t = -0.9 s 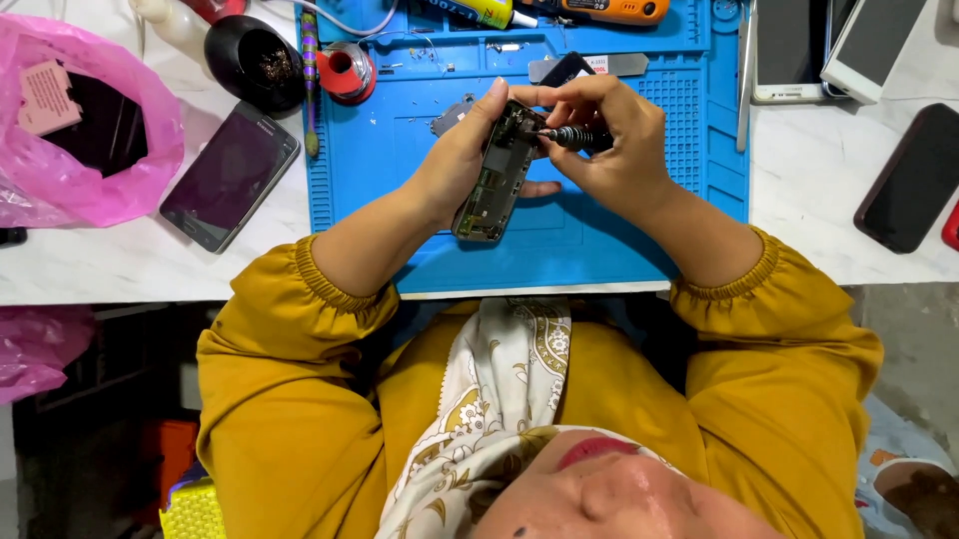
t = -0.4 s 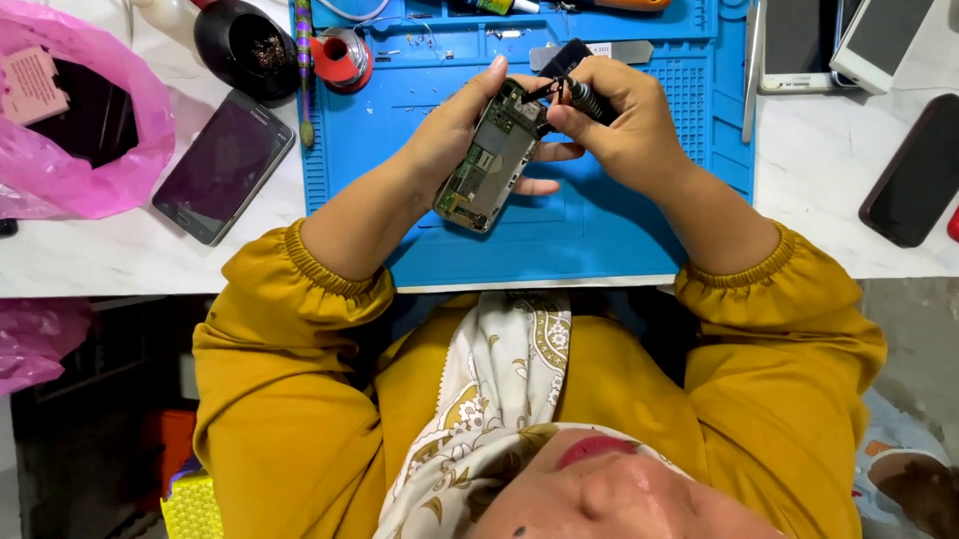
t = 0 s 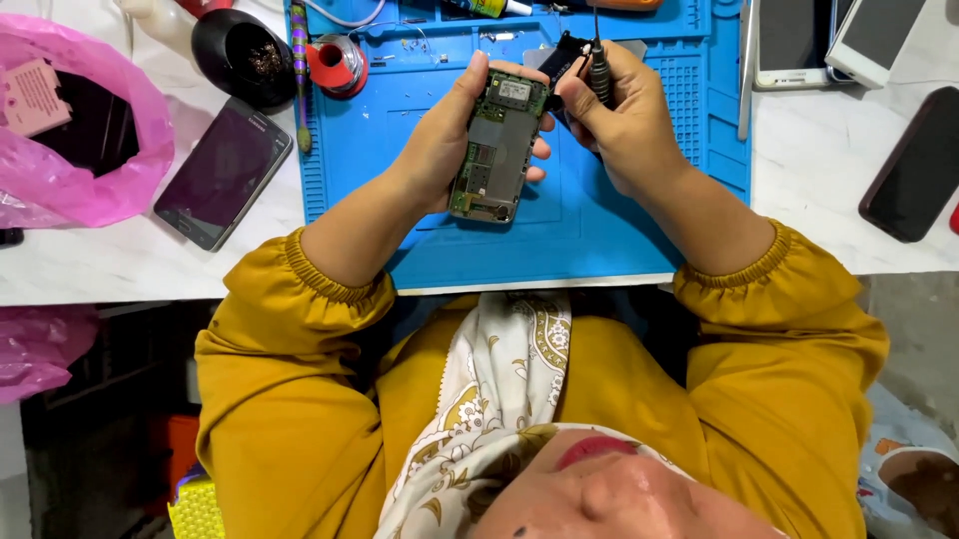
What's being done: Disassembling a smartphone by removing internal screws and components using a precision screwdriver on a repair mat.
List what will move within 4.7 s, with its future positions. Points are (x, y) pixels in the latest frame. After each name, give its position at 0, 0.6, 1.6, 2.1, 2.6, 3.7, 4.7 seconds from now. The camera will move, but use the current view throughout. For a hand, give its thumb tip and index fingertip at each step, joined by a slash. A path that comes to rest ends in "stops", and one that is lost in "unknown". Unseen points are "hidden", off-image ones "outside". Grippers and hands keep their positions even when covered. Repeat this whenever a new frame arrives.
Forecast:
opened smartphone chassis: (499, 147) (484, 147) (476, 129) (481, 143) (496, 153) (491, 144) (516, 140)
precision screwdriver: (599, 69) (600, 65) (547, 120) (559, 127) (546, 145) (549, 150) (608, 118)
green phone logic board: (489, 132) (470, 131) (461, 120) (467, 130) (497, 139) (507, 122) (563, 54)
left hand: (483, 57)/(544, 84) (434, 68)/(523, 77) (416, 72)/(500, 49) (430, 61)/(514, 64) (480, 78)/(529, 66) (449, 99)/(504, 57) (542, 153)/(488, 138)
right hand: (564, 84)/(566, 95) (560, 74)/(577, 79) (546, 131)/(543, 108) (558, 138)/(556, 116) (537, 160)/(531, 102) (508, 167)/(534, 166) (568, 94)/(604, 115)

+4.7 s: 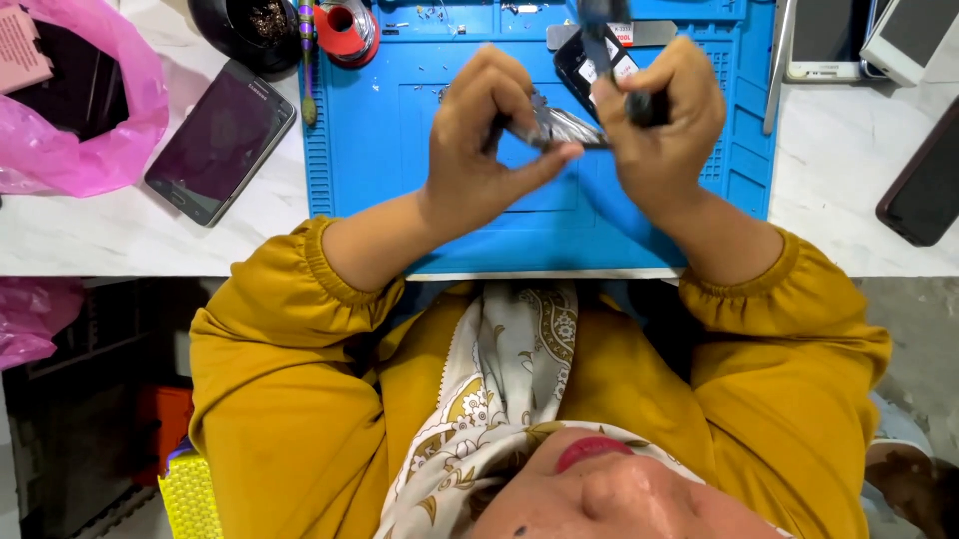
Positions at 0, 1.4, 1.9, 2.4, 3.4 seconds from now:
opened smartphone chassis: (554, 127) (490, 147) (481, 159) stops
precision screwdriver: (641, 105) (682, 26) (708, 22) (615, 64) (627, 59)
green phone logic board: (598, 33) (623, 41) (652, 43) (551, 63) (562, 69)
left hand: (577, 141)/(519, 122) (481, 49)/(491, 29) (508, 92)/(502, 85) (520, 58)/(525, 27) (523, 77)/(526, 64)
right hand: (600, 77)/(636, 102) (649, 23)/(654, 27) (676, 18)/(673, 8) (576, 78)/(584, 85) (586, 71)/(595, 82)

